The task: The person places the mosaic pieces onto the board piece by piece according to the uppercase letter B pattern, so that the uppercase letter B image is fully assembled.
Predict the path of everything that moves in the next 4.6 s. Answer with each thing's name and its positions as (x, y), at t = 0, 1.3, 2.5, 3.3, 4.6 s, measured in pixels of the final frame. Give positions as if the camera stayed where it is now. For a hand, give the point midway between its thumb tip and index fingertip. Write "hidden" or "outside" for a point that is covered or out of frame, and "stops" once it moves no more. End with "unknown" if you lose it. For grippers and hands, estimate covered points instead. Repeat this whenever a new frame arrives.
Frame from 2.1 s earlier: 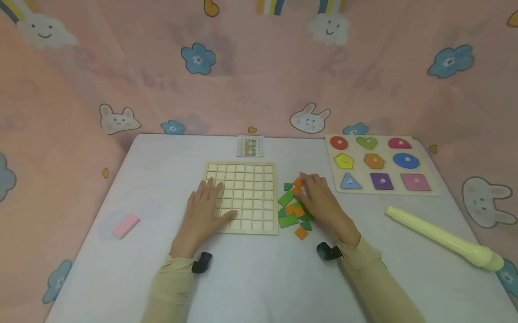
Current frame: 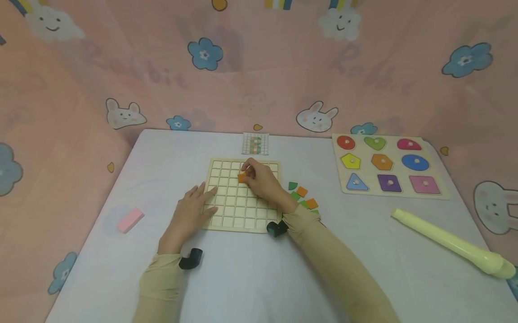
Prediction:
green square tile: (295, 196) (295, 196) (295, 196) (293, 195) (271, 182)
right hand: (250, 175) (244, 172) (304, 185) (302, 194) (282, 182)

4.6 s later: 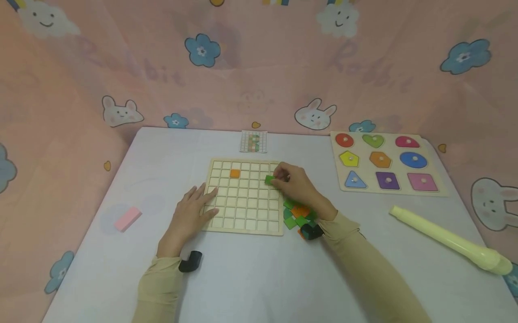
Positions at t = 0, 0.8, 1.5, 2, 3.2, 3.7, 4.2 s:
green square tile: (270, 180) (245, 174) stops
dark green quarter-circle tile: (290, 181) (290, 181) (290, 181) (290, 181) (288, 181) (287, 174) (275, 171)
right hand: (280, 180) (255, 173) (254, 172) (257, 175) (294, 182) (291, 172) (280, 171)

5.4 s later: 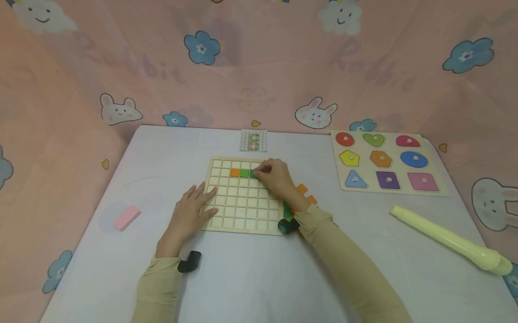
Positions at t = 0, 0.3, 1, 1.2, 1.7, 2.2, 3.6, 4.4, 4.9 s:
green square tile: (301, 203) (301, 203) (301, 203) (301, 203) (301, 203) (300, 202) (272, 181) (241, 181) (235, 179)
right hand: (262, 173) (264, 174) (287, 179) (295, 182) (309, 194) (309, 202) (278, 182) (251, 180) (245, 178)

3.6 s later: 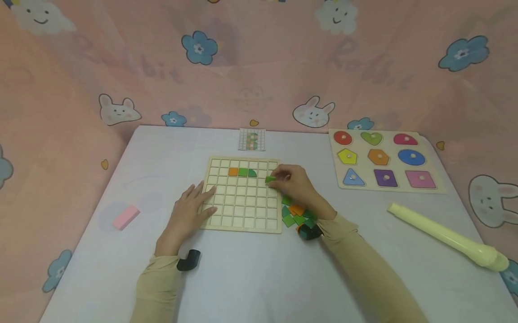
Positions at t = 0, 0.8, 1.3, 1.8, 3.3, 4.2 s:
green square tile: (270, 180) (240, 180) (233, 178) stops
right hand: (276, 181) (250, 179) (243, 177) (242, 178) (302, 179) (304, 185)

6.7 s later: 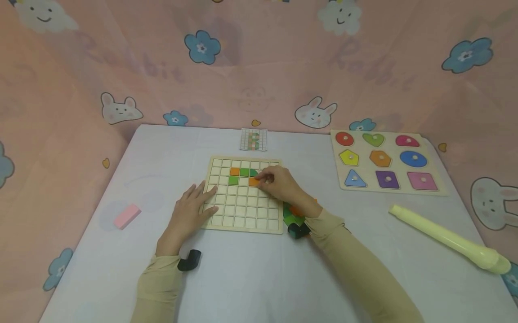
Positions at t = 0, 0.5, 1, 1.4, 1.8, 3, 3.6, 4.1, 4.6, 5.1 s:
orange square tile: (312, 204) (312, 204) (312, 204) (312, 204) (311, 200) (261, 186) (243, 189) (235, 188) stops
right hand: (264, 182) (279, 188) (296, 191) (313, 199) (316, 201) (268, 185) (251, 187) (244, 188) (242, 188) (259, 186)

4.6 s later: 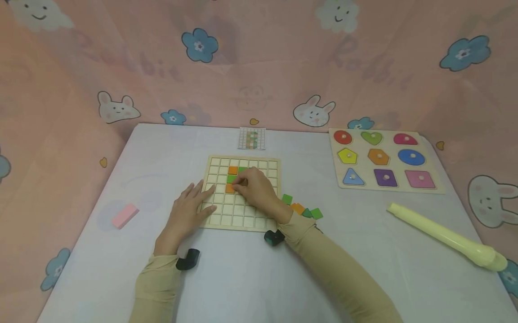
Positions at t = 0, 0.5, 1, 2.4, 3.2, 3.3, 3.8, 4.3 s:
green square tile: (287, 199) (287, 199) (287, 199) (287, 198) (259, 186) (254, 187) (240, 189) (240, 189)
right hand: (240, 187) (257, 185) (290, 182) (294, 198) (267, 185) (262, 186) (250, 186) (250, 188)

